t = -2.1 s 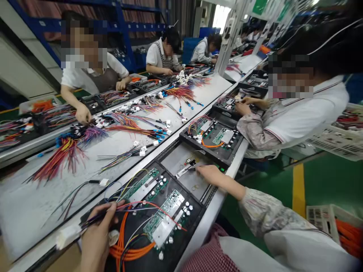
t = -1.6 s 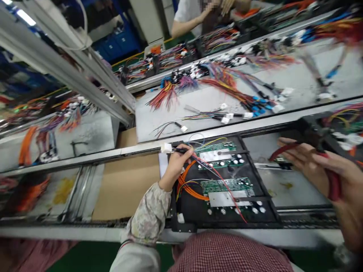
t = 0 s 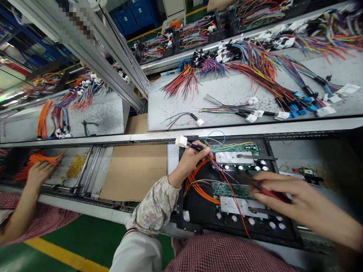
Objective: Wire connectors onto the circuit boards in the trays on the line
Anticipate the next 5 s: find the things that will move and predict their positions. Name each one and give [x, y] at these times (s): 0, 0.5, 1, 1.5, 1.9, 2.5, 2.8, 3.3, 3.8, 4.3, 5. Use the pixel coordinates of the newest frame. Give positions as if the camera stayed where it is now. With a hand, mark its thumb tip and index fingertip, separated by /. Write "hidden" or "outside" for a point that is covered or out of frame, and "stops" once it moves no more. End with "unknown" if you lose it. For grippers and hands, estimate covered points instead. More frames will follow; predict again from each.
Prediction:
black tray with two circuit boards: [235, 189] [235, 189] [203, 232] [132, 201] [93, 193] [0, 206] [0, 206] [0, 206] [0, 206] hidden hidden
black tray with two circuit boards: outside outside outside outside outside outside [307, 210] [263, 196] [251, 183] stops
red-handled pliers: [267, 189] [336, 209] [337, 212] stops
wire harness with white connector and long red wire: [195, 147] [196, 148] [159, 177] [159, 177] hidden hidden hidden hidden hidden hidden hidden
small thin-wire harness with white connector: [190, 116] [190, 116] [190, 116] [190, 116] [190, 116] [190, 116] [190, 116] [190, 116] [226, 101] [249, 222] [212, 177]
left hand: [212, 148]/[204, 151] [214, 147]/[208, 151] outside/[255, 212] [162, 204]/[152, 184] [147, 184]/[130, 174] [220, 204]/[213, 179] [250, 229]/[243, 193] [225, 226]/[240, 199] [233, 224]/[238, 196] [266, 260]/[257, 210] [230, 184]/[232, 183]
right hand: [254, 190]/[262, 197] [294, 192]/[283, 188] [241, 199]/[230, 190] [284, 217]/[272, 198] outside outside [308, 254]/[288, 227] [206, 114]/[195, 111] [256, 102]/[235, 100] [273, 242]/[267, 252] [253, 203]/[258, 214]

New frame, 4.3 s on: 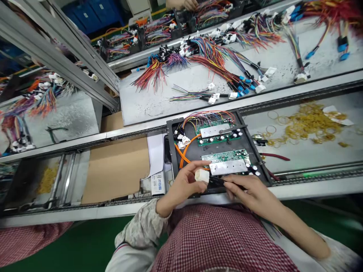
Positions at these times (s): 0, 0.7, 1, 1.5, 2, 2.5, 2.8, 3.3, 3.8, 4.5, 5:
small thin-wire harness with white connector: [211, 178] [184, 154] [182, 154] [182, 156] [183, 156] [183, 155] [182, 155] [184, 156] stops
left hand: [215, 192]/[214, 166] [193, 152]/[196, 152] [188, 151]/[192, 146] stops
right hand: [223, 183]/[223, 193] [213, 163]/[219, 172] [208, 160]/[208, 161] [206, 160]/[206, 159] [209, 161]/[209, 161] [208, 161]/[207, 161] [206, 168]/[208, 165] [222, 155]/[222, 155] [219, 157]/[219, 158] [209, 161]/[210, 161] [208, 161]/[208, 162]

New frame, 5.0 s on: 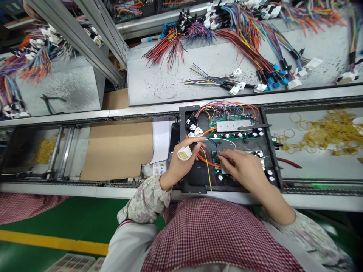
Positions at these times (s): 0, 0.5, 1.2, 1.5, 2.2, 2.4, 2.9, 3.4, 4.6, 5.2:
small thin-wire harness with white connector: [194, 149] [193, 148] [194, 148] [194, 147] [194, 147] [194, 148] [195, 150] [195, 148] [190, 157] [200, 166]
thick multicolor wire harness with white connector: hidden hidden hidden hidden hidden hidden hidden hidden [322, 55] [237, 187]
left hand: [203, 144]/[206, 140] [201, 143]/[205, 139] [202, 144]/[205, 139] [202, 144]/[205, 140] [202, 144]/[205, 140] [202, 144]/[205, 140] [201, 146]/[206, 140] [188, 148]/[200, 142] [190, 134]/[190, 138] [232, 197]/[232, 164]
right hand: [219, 156]/[218, 157] [220, 162]/[220, 164] [218, 158]/[216, 158] [218, 159]/[216, 159] [224, 158]/[223, 160] [223, 157]/[220, 157] [219, 158]/[218, 157] [251, 84]/[251, 79] outside/[353, 32] [258, 197]/[243, 187]

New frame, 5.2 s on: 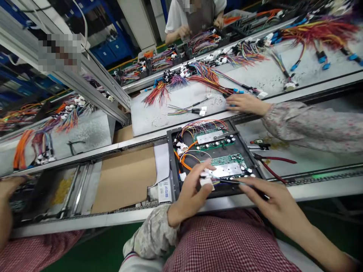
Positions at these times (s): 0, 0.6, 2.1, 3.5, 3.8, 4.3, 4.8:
thick multicolor wire harness with white connector: [220, 181] [196, 163] [185, 161] [185, 165] [185, 165] [183, 162] [183, 165]
left hand: [210, 185]/[211, 163] [212, 167]/[212, 163] [195, 159]/[197, 157] [195, 163]/[197, 160] [194, 162]/[196, 160] [192, 159]/[193, 152] [194, 162]/[195, 156]
right hand: [240, 188]/[231, 184] [224, 179]/[223, 182] [231, 170]/[241, 178] [207, 162]/[204, 163] [205, 163]/[203, 164] [215, 163]/[214, 165] [211, 160]/[210, 161]

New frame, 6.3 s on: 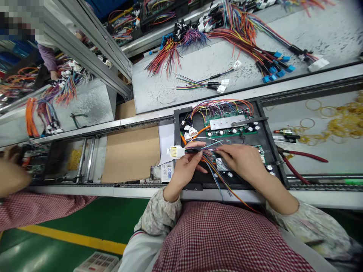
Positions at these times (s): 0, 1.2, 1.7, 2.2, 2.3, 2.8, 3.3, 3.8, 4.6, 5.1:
right hand: [219, 150]/[219, 151] [254, 151]/[253, 151] [232, 159]/[232, 160] [223, 152]/[221, 152] [223, 153]/[221, 152] [223, 153]/[221, 152] [223, 152]/[222, 152] [222, 153]/[221, 152] [228, 155]/[226, 155] [224, 152]/[221, 152]

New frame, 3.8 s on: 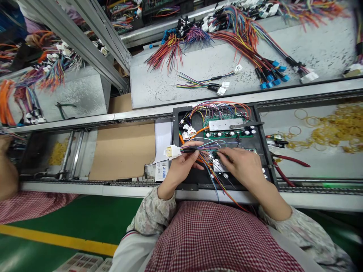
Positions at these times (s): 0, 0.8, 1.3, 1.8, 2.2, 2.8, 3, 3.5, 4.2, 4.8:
thick multicolor wire harness with white connector: [188, 150] [187, 148] [188, 149] [189, 150] [187, 149] [188, 149] [188, 148] [190, 148] [195, 151] [195, 152]
right hand: [220, 154]/[218, 153] [226, 156]/[223, 156] [221, 153]/[218, 153] [222, 153]/[219, 152] [220, 153]/[217, 152] [238, 153]/[234, 152] [234, 152]/[231, 151] [239, 148]/[234, 147] [207, 147]/[204, 149] [213, 139]/[215, 140]

